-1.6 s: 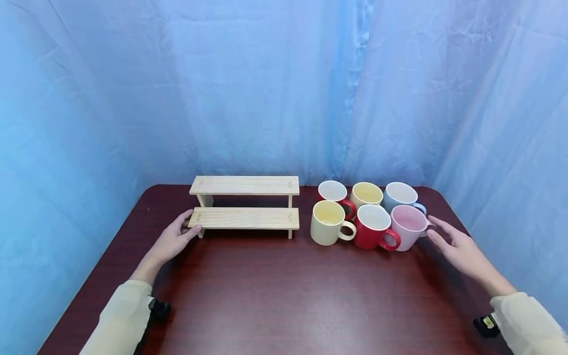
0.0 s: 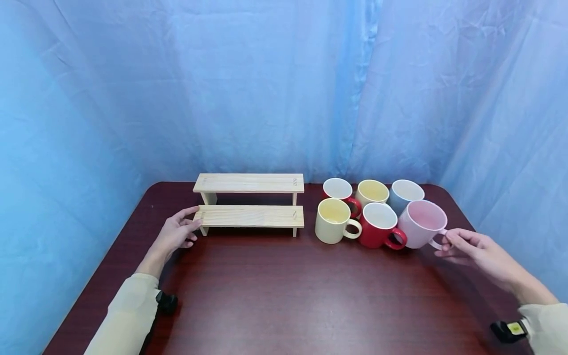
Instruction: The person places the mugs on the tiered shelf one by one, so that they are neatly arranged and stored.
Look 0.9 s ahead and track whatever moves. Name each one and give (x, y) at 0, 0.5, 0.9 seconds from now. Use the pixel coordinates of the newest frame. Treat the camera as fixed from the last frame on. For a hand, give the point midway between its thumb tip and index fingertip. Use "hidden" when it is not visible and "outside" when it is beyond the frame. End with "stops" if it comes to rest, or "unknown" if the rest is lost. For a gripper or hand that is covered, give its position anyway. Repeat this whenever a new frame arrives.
pink mug: (422, 224) (412, 204) (361, 188)
right hand: (446, 240) (443, 219) (392, 201)

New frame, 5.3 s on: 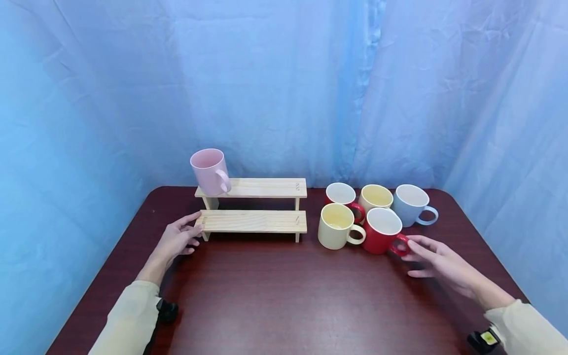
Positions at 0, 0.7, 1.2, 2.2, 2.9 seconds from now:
red mug with white inside: (382, 231) (382, 231) (382, 231) (381, 192) (330, 166)
right hand: (407, 242) (401, 242) (400, 243) (405, 207) (356, 178)

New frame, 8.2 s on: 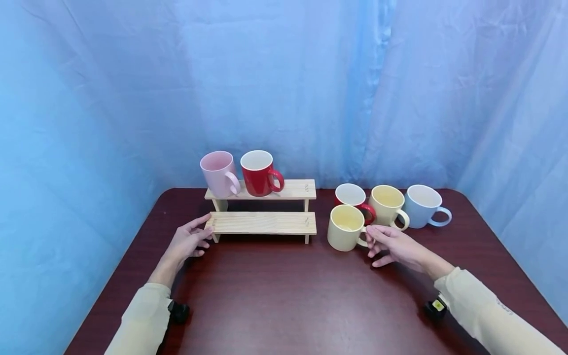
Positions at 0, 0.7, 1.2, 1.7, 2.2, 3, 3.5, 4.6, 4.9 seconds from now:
pale yellow mug: (345, 228) (345, 227) (344, 228) (339, 205) (312, 170) (296, 173) stops
right hand: (369, 234) (368, 235) (366, 237) (364, 217) (333, 182) (316, 180) (318, 176) (449, 196) (449, 209)

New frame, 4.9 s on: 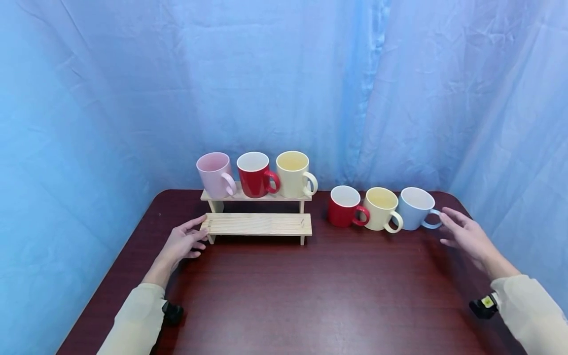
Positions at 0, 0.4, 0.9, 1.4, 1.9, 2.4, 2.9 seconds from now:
light blue mug: (415, 208) (420, 214) (420, 214) (422, 213) (431, 196) (409, 189) (358, 183)
right hand: (440, 211) (434, 228) (433, 231) (434, 231) (447, 218) (433, 217) (386, 212)

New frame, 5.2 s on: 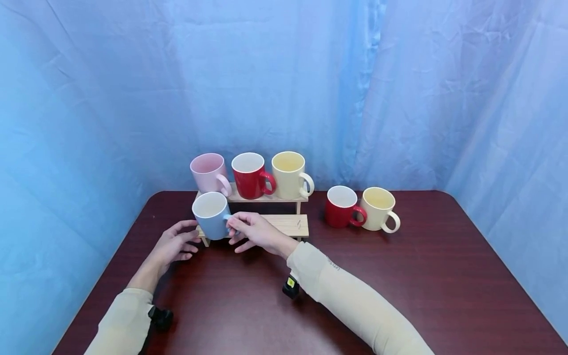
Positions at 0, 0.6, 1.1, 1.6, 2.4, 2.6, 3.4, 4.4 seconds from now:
pale yellow mug: (377, 209) (377, 209) (377, 209) (377, 209) (379, 211) (380, 211) (379, 211) (384, 179)
right hand: (233, 224) (259, 219) (358, 194) (416, 202) (392, 220) (392, 219) (392, 218) (400, 201)

